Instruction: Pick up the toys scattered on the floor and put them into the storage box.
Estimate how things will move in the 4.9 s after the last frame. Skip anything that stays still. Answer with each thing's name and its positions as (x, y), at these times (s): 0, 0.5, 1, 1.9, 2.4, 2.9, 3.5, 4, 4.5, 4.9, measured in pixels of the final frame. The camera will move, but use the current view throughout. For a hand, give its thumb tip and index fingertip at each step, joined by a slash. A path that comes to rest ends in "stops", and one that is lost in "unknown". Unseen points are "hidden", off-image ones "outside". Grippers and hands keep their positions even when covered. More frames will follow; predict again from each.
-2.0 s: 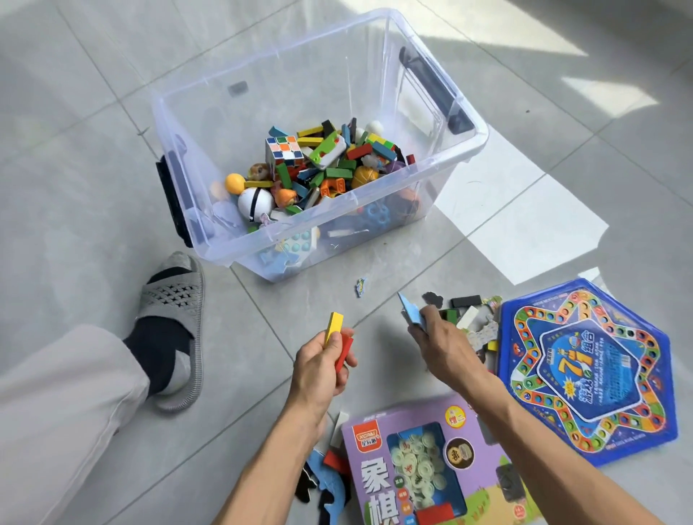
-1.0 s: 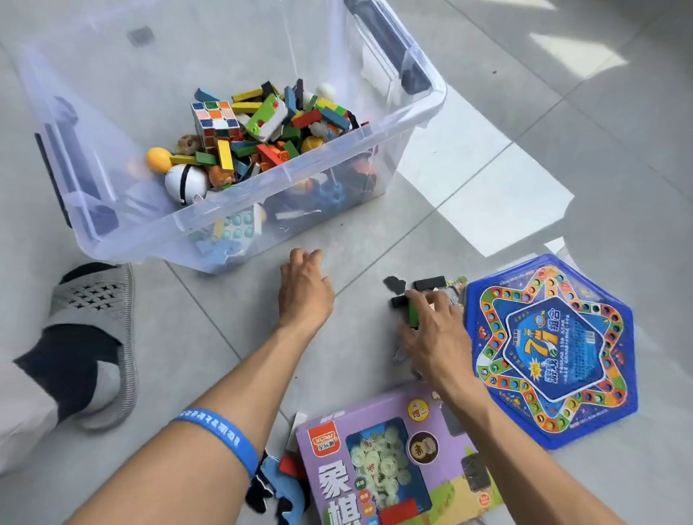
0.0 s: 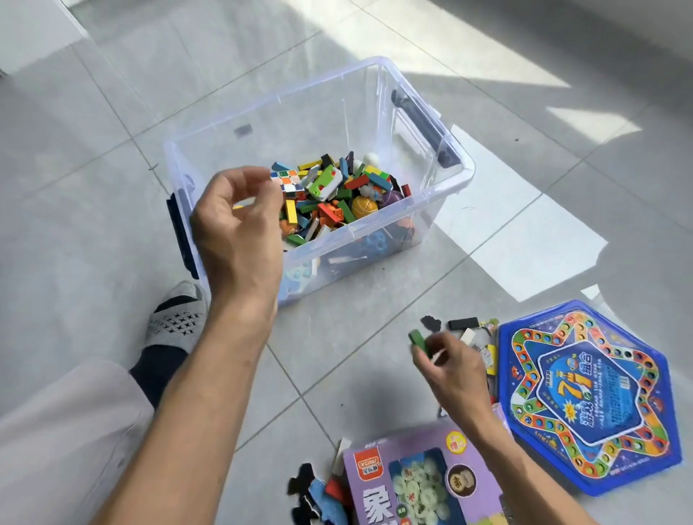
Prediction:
purple xiangqi toy box: (428, 476) (428, 476) (428, 476) (428, 476) (428, 476) (428, 476) (428, 476) (428, 476) (410, 400) (363, 330)
white block: (468, 337) (468, 337) (468, 337) (468, 337) (468, 337) (452, 335) hidden hidden hidden hidden
small dark puzzle piece: (431, 323) (431, 323) (431, 323) (411, 334) (406, 335) hidden hidden hidden hidden hidden
gray puzzle piece with blocks: (486, 355) (486, 355) (497, 348) (479, 295) (509, 314) (500, 326) (445, 200) hidden hidden hidden
left hand: (282, 196)/(283, 187) (432, 361)/(439, 333) (412, 360)/(421, 357) (414, 348)/(404, 324) (406, 337)/(409, 325) (425, 346)/(411, 358) (347, 176)/(342, 211) (417, 429)/(403, 401) (383, 366)/(377, 357) (333, 309)/(327, 285)
right hand: (411, 334)/(422, 340) (476, 381)/(479, 386) (443, 368)/(469, 359) (457, 315)/(467, 312) (465, 340)/(477, 335) (488, 358)/(487, 354) (399, 200)/(397, 219) (498, 400)/(504, 410) (472, 374)/(469, 365) (464, 347)/(461, 329)

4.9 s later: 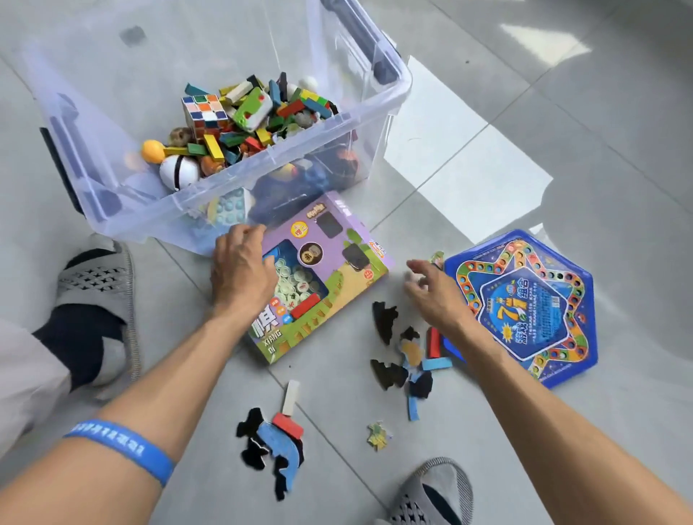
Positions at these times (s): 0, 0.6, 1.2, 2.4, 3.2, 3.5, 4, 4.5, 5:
orange, blue and black puzzle pieces: (406, 349) (406, 349) (406, 349) (406, 349) (395, 347) (378, 352) (362, 361) (255, 169) (231, 127)
blue blocks with black piece: (426, 379) (426, 379) (426, 379) (438, 392) (413, 383) (400, 373) (422, 387) (309, 168) hidden
red block: (434, 342) (427, 333) hidden hidden hidden hidden hidden (324, 204) hidden
left hand: (271, 256)/(263, 231) (378, 331)/(404, 290) (383, 360)/(385, 346) (411, 388)/(395, 395) (407, 358)/(391, 344) (390, 352)/(378, 356) (376, 354)/(378, 367) (217, 104)/(258, 120) (253, 357)/(262, 361)
right hand: (408, 284)/(406, 268) (431, 337)/(437, 340) (466, 356)/(459, 349) (430, 393)/(449, 404) (408, 395)/(417, 364) (397, 370)/(409, 364) (415, 387)/(431, 397) (293, 93)/(279, 141) (356, 377)/(354, 385)

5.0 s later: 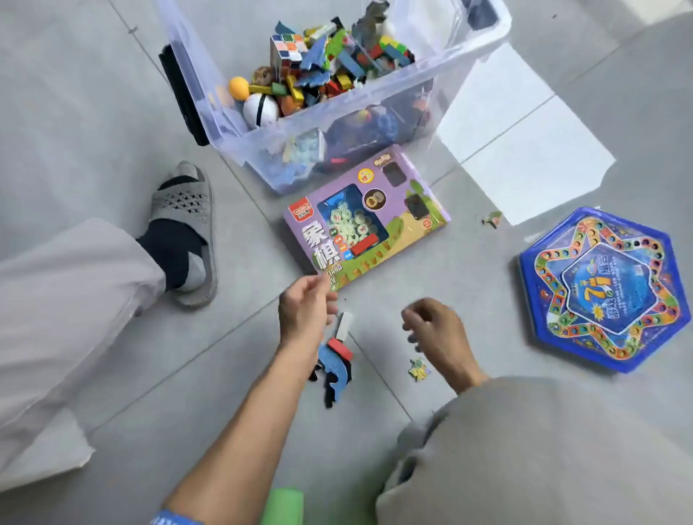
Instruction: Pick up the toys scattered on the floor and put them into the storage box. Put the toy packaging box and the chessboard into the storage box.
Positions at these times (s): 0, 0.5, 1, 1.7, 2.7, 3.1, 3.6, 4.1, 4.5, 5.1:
purple xiangqi toy box: (368, 217) (368, 217) (368, 217) (368, 217) (368, 217) (368, 217) (368, 217) (360, 222) (370, 245) (471, 157)
blue and black animal puzzle pieces: (332, 371) (338, 347) (332, 336) (326, 332) (276, 59) (279, 78) (279, 78) (279, 78) (279, 78) hidden
red block: (340, 349) (340, 349) (362, 344) (358, 317) hidden hidden hidden hidden hidden hidden
small green puzzle piece: (493, 219) (493, 219) (493, 219) (493, 219) hidden hidden (428, 133) hidden hidden hidden
red block: (364, 245) (364, 245) (364, 245) (364, 245) (364, 245) (363, 248) (343, 95) (317, 76) stops
left hand: (324, 280)/(329, 287) (356, 369)/(329, 334) (342, 359)/(337, 348) (336, 341)/(320, 330) (300, 80)/(281, 83) (370, 262)/(360, 245) (361, 84)/(351, 93) (329, 256)/(314, 247) (322, 273)/(320, 263) (327, 120)/(312, 129)
right hand: (409, 312)/(406, 319) (408, 384)/(419, 378) (365, 344)/(367, 337) (381, 335)/(378, 326) (409, 91)/(402, 112) (489, 225)/(493, 213) (426, 130)/(434, 146) (415, 208)/(424, 199) (425, 237)/(428, 244) (618, 112)/(578, 120)

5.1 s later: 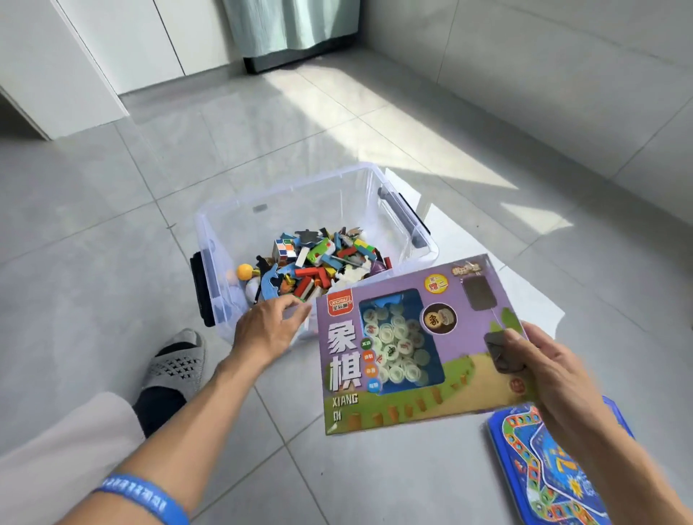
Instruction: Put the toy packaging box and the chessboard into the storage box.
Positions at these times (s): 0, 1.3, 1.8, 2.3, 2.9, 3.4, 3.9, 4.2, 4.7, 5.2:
clear plastic storage box: (314, 249) (314, 249) (314, 249) (314, 249) (338, 295) (360, 318) (356, 345) stops
purple xiangqi toy box: (422, 344) (343, 312) stops
blue hexagonal chessboard: (563, 468) (575, 460) (523, 449) (479, 485) (525, 373) (351, 327) (336, 343) (344, 350) (362, 352) (362, 352)
left hand: (313, 310)/(301, 313) (355, 378)/(336, 364) (480, 451)/(472, 417) (428, 457)/(422, 457) (360, 381)/(355, 353) (327, 423)/(321, 408) (295, 367)/(273, 384) (289, 382)/(273, 354) (249, 390)/(218, 352) (272, 399)/(229, 352)
right hand: (506, 332)/(487, 330) (574, 508)/outside (550, 499)/(594, 513) (534, 506)/(535, 512) (629, 383)/(607, 381) (403, 311)/(403, 318) (390, 366)/(394, 371) (385, 397)/(404, 402) (424, 387)/(430, 404) (448, 455)/(450, 429)

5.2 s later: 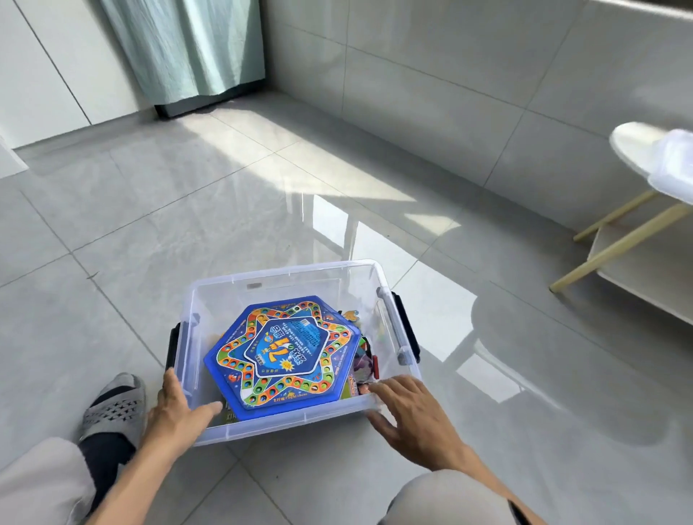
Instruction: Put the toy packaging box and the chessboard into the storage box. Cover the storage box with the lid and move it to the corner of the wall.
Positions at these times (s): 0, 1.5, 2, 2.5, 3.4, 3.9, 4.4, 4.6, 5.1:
clear plastic storage box: (292, 349) (292, 349) (292, 349) (292, 349) (292, 349) (292, 349) (292, 349) (317, 351) (320, 348)
clear lid with black handle: (675, 165) (675, 165) outside (472, 236) (308, 335) (317, 333) stops
left hand: (221, 407)/(175, 374) (620, 233)/(618, 177) (583, 240)/(584, 198) (303, 290)/(285, 250) (202, 393)/(192, 363) (216, 370)/(173, 375) (211, 364)/(200, 364) (215, 374)/(200, 357) (212, 347)/(212, 358)
right hand: (370, 412)/(371, 393) outside outside (424, 304)/(427, 282) (289, 385)/(298, 364) (319, 380)/(327, 326) (337, 350)/(344, 308) (394, 326)/(422, 324) (410, 322)/(428, 323)

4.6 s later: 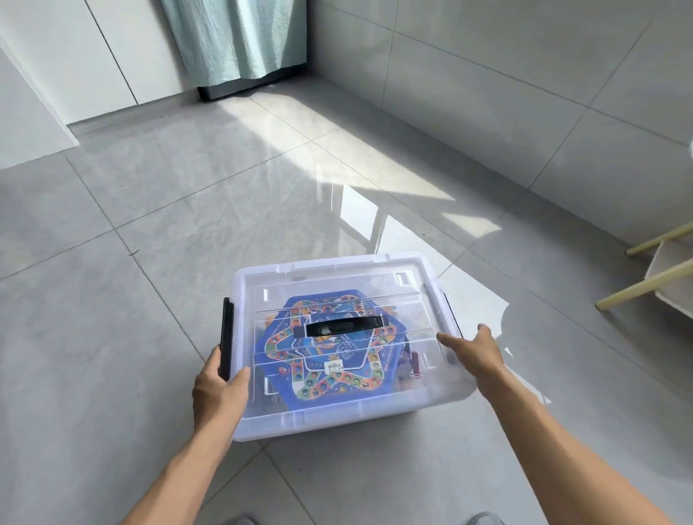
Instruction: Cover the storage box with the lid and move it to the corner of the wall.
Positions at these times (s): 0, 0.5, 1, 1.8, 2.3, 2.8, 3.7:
clear plastic storage box: (346, 352) (350, 349) (350, 280) outside outside (326, 79) (317, 57)
clear lid with black handle: (346, 339) (349, 337) (354, 235) outside outside (324, 43) (315, 25)
left hand: (247, 367)/(233, 348) (246, 340)/(245, 350) (246, 227)/(241, 248) outside outside (291, 50)/(291, 47) (289, 49)/(296, 46)
right hand: (428, 335)/(456, 333) (445, 332)/(465, 334) (446, 254)/(451, 270) outside outside (358, 71)/(360, 74) (321, 82)/(310, 61)

